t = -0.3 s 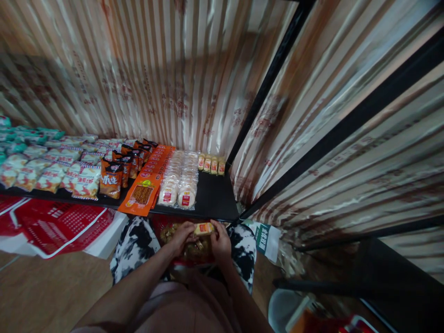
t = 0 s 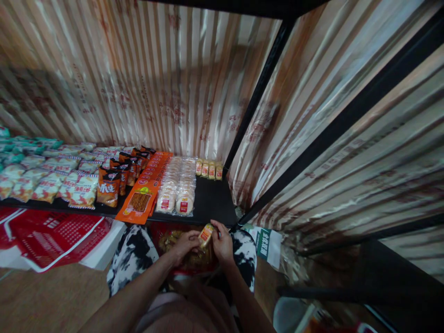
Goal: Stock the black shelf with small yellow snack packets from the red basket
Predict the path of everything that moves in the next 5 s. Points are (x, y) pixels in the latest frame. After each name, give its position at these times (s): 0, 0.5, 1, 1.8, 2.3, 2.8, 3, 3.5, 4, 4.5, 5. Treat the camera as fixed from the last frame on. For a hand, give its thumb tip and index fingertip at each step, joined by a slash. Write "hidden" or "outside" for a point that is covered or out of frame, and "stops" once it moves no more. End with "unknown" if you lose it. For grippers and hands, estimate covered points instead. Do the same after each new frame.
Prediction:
small yellow snack packet with red label: (205, 235) (208, 228) (209, 221) (208, 213) (209, 209) (208, 202) (208, 201) (209, 198) (209, 191) (208, 181) (207, 172)
left hand: (204, 241)/(204, 236) (208, 236)/(207, 230) (210, 230)/(208, 224) (207, 219)/(208, 215) (207, 217)/(208, 211) (207, 210)/(207, 205) (207, 209)/(207, 204) (208, 205)/(207, 200) (210, 198)/(211, 194) (209, 185)/(212, 184) (208, 180)/(211, 180)
right hand: (216, 231)/(211, 222) (217, 227)/(218, 218) (213, 227)/(213, 220) (213, 216)/(213, 210) (214, 215)/(212, 208) (215, 211)/(211, 204) (214, 209)/(211, 202) (213, 204)/(212, 199) (212, 200)/(211, 193) (211, 189)/(210, 183) (210, 183)/(209, 177)

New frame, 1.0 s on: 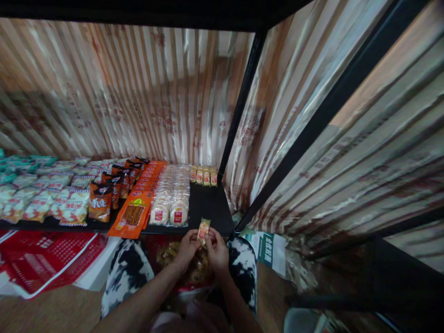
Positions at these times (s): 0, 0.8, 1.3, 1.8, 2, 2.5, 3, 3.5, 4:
small yellow snack packet with red label: (203, 230) (203, 222) (204, 217) (203, 211) (203, 209) (203, 206) (204, 199) (202, 188) (201, 179)
left hand: (204, 240)/(202, 234) (202, 229)/(203, 224) (202, 226)/(203, 219) (202, 219)/(202, 214) (201, 217)/(202, 212) (202, 213)/(202, 208) (205, 206)/(205, 201) (203, 192)/(207, 191) (202, 187)/(205, 187)
right hand: (208, 236)/(208, 229) (208, 225)/(208, 218) (208, 223)/(207, 217) (209, 219)/(205, 212) (208, 217)/(206, 210) (208, 212)/(206, 207) (206, 207)/(206, 200) (205, 197)/(205, 190) (204, 190)/(204, 184)

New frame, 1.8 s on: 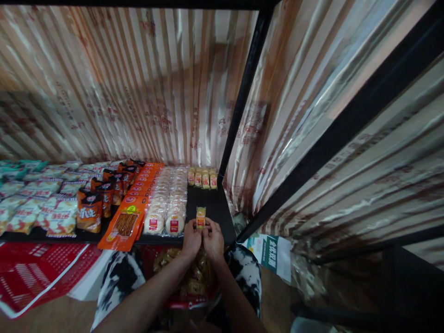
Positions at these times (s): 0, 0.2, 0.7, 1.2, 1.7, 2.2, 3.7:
small yellow snack packet with red label: (201, 218) (201, 216) (202, 212) (202, 204) (200, 192) (199, 182) (198, 183)
left hand: (200, 228)/(200, 222) (199, 226)/(200, 220) (200, 221)/(200, 215) (203, 213)/(204, 207) (201, 197)/(205, 196) (200, 191)/(204, 190) (212, 195)/(213, 187)
right hand: (207, 228)/(203, 220) (207, 226)/(204, 217) (206, 220)/(205, 213) (205, 214)/(204, 206) (204, 202)/(203, 194) (203, 194)/(202, 187) (204, 196)/(201, 188)

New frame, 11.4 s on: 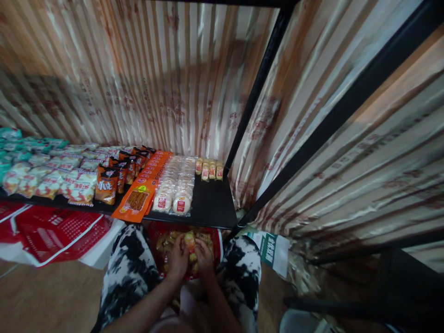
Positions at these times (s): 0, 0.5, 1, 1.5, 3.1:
small yellow snack packet with red label: (189, 241) (198, 237) (206, 215) (208, 198) (200, 173)
left hand: (185, 248)/(185, 236) (194, 243)/(194, 231) (200, 229)/(203, 217) (206, 211)/(206, 202) unknown
right hand: (194, 244)/(192, 241) (198, 245)/(200, 238) (206, 220)/(210, 217) (207, 201)/(210, 200) (203, 182)/(201, 176)

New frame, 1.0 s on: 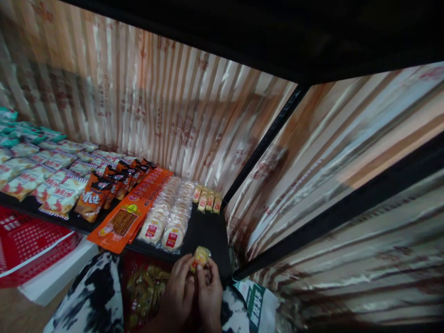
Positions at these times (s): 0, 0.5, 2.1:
small yellow snack packet with red label: (200, 257) (203, 233) (197, 201)
left hand: (191, 276)/(195, 260) (199, 251)/(200, 238) unknown
right hand: (199, 265)/(202, 259) (202, 239)/(204, 235) (199, 211)/(197, 204)

